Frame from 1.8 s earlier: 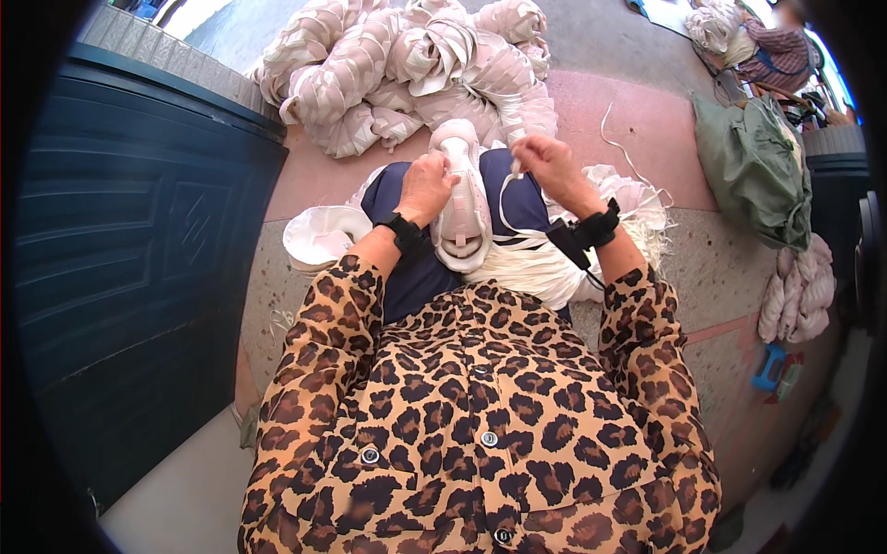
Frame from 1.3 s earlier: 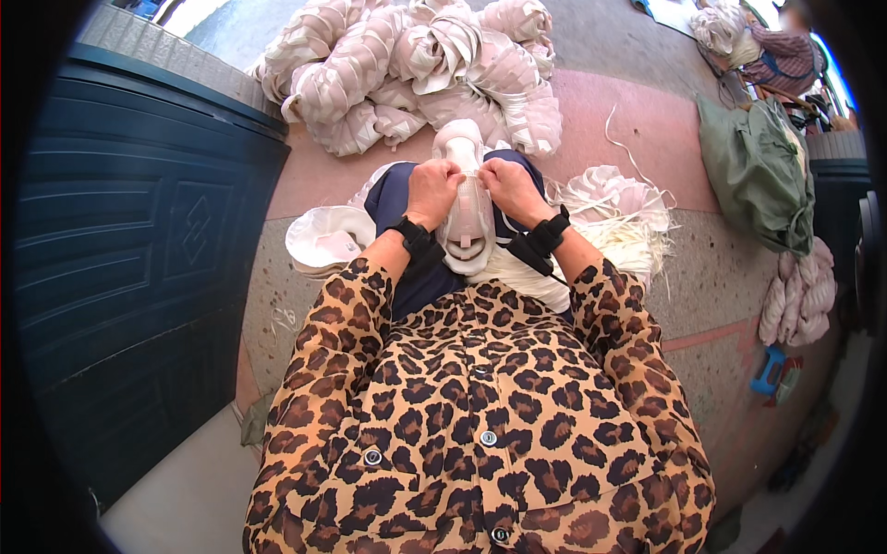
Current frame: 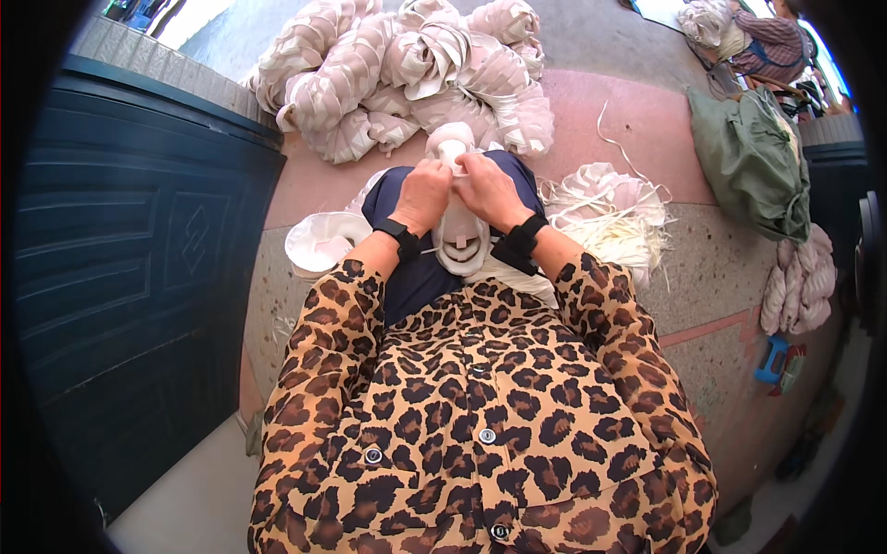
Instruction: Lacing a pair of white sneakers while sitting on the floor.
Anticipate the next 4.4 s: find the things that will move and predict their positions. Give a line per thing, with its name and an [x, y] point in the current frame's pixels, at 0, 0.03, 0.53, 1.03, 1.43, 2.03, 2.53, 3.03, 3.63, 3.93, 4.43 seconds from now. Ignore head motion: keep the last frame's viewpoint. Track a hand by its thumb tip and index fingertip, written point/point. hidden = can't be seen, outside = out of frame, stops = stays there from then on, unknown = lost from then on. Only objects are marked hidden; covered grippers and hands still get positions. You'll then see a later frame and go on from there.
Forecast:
flat white shoelace: [456, 169] [456, 168] [424, 165] [445, 173] [460, 169] [458, 171] [465, 175] [453, 169] [451, 178] stops
left hand: [446, 176]/[442, 175] [444, 175]/[441, 174] [249, 161]/[244, 164] [93, 288]/[96, 297] [137, 230]/[140, 243] [360, 195]/[363, 193] [459, 177]/[461, 184] [456, 174]/[459, 180] [438, 183]/[440, 189] [427, 187]/[426, 194] [429, 179]/[427, 178]
right hand: [457, 185]/[462, 163] [456, 190]/[465, 161] [485, 190]/[490, 191] [726, 130]/[712, 118] [796, 177]/[795, 155] [706, 153]/[699, 132] [482, 192]/[479, 193] [473, 176]/[472, 177] [463, 186]/[475, 180] stops

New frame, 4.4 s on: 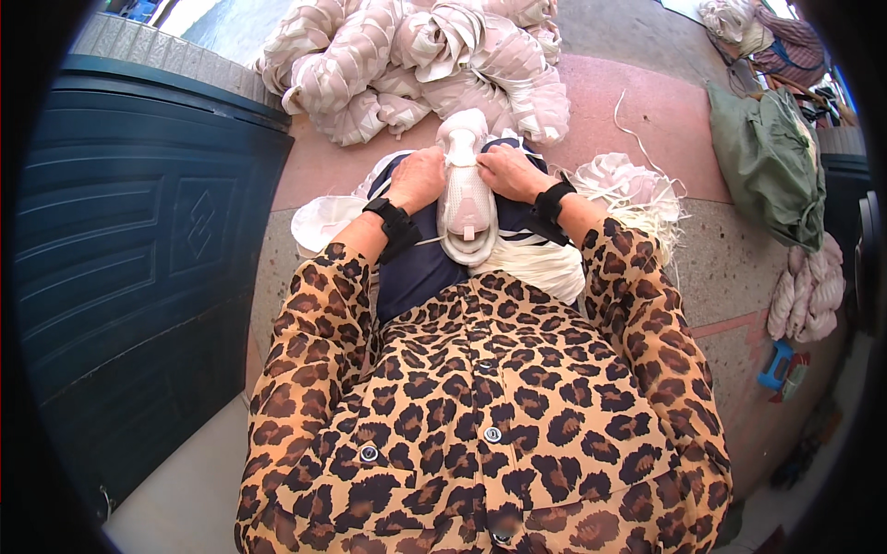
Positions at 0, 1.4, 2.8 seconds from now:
left hand: [441, 164]/[438, 162] [439, 171]/[437, 171] [462, 194]/[466, 182]
right hand: [482, 169]/[484, 169] [480, 181]/[481, 178] [482, 198]/[493, 199]

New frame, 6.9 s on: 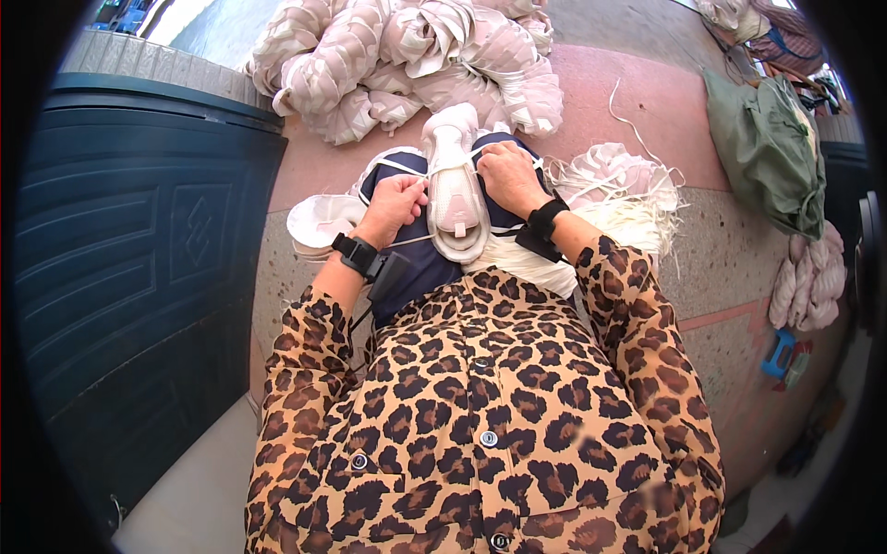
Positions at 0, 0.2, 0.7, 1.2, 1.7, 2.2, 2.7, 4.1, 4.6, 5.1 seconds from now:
flat white shoelace: [452, 166] [450, 166] [458, 166] [458, 165] [476, 150] [464, 152] [471, 158] [454, 166] [458, 171] [451, 166]
left hand: [422, 181]/[428, 189] [421, 184]/[426, 194] [435, 173]/[434, 174] [438, 188]/[433, 181] [457, 160]/[451, 152] [475, 139]/[470, 134] [426, 161]/[431, 145] [290, 81]/[287, 100] [345, 153]/[358, 160] [418, 185]/[418, 186]
right hand: [485, 169]/[483, 168] [477, 171]/[476, 169] [481, 169]/[492, 170] [485, 181]/[495, 179] [481, 177]/[482, 173] [488, 137]/[483, 135] [662, 35]/[650, 52] unknown

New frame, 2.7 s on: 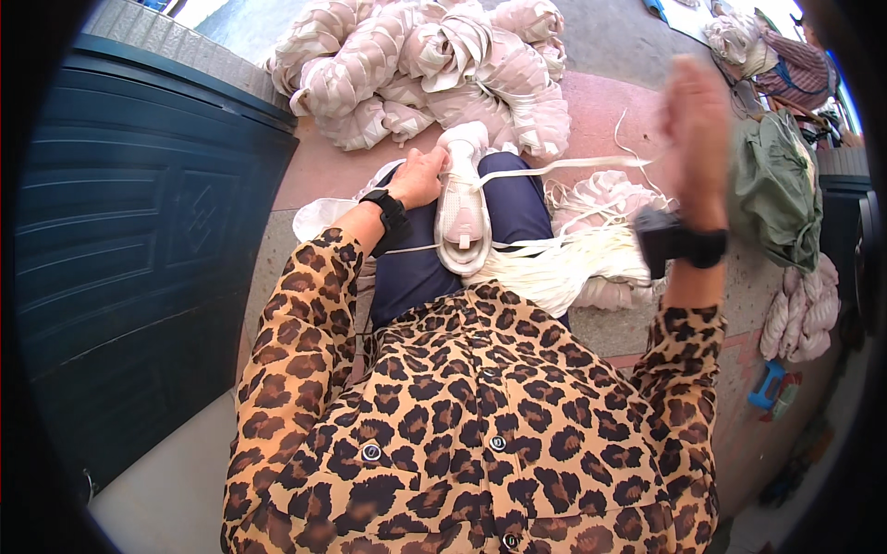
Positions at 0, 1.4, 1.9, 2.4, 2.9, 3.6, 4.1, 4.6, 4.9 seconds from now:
flat white shoelace: [492, 175] [476, 181] [470, 186] [463, 181] [463, 181] [465, 183] [470, 186] [465, 188] [472, 184]
left hand: [440, 173]/[445, 159] [323, 79]/[319, 98] [363, 157]/[375, 166] [431, 195]/[430, 197] [436, 190]/[433, 193] [449, 187]/[439, 190] [447, 202]/[447, 198] [472, 140]/[473, 141] [462, 194]/[458, 192]

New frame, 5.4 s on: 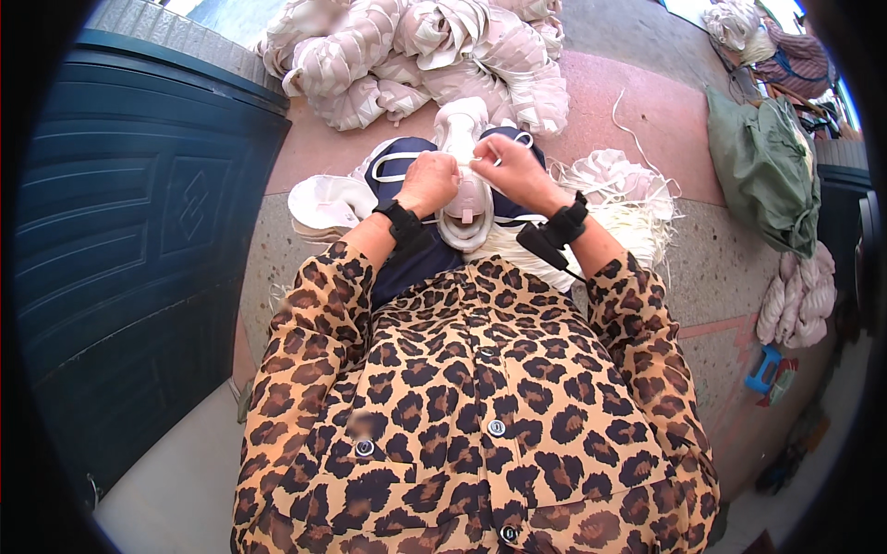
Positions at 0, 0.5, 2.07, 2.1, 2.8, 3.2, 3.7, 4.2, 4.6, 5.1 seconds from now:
flat white shoelace: [464, 163] [470, 160] [486, 163] [485, 163] [463, 164] [459, 163] [459, 168] [460, 171] stops
left hand: [455, 178]/[452, 177] [455, 175]/[459, 163] [466, 182]/[467, 162] [470, 182]/[468, 165] [453, 195]/[457, 184] [452, 201]/[464, 190] [444, 175]/[456, 145] [306, 180]/[302, 180] [202, 201]/[203, 201] [180, 159]/[179, 150]
right hand: [476, 164]/[482, 159] [486, 179]/[477, 159] [503, 153]/[502, 137] [504, 152]/[503, 135] [476, 171]/[479, 173] [470, 174]/[469, 176] [465, 183]/[462, 169] [548, 166]/[539, 173] [669, 220]/[663, 217] [507, 156]/[509, 161]

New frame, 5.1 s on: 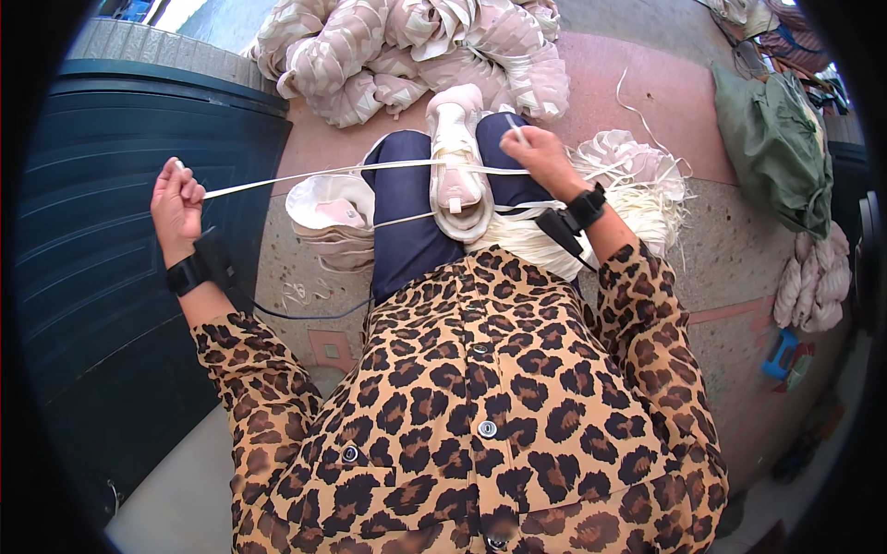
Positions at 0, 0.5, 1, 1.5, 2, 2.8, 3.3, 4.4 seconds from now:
flat white shoelace: [456, 163] [445, 164] [461, 159] [462, 157] [461, 165] [462, 163] [458, 162] [482, 147]
left hand: [179, 164]/[178, 155] [196, 190]/[197, 183] [442, 157]/[431, 152] [448, 137]/[442, 144] [426, 160]/[429, 173] [436, 169]/[432, 170] [440, 188]/[424, 180] [476, 150]/[473, 142]
right hand: [506, 141]/[508, 146] [482, 154]/[480, 146] [489, 168]/[496, 172] [494, 180]/[507, 186] [540, 172]/[541, 163] [498, 169]/[502, 172] [496, 175]/[497, 175] [497, 169]/[491, 167]

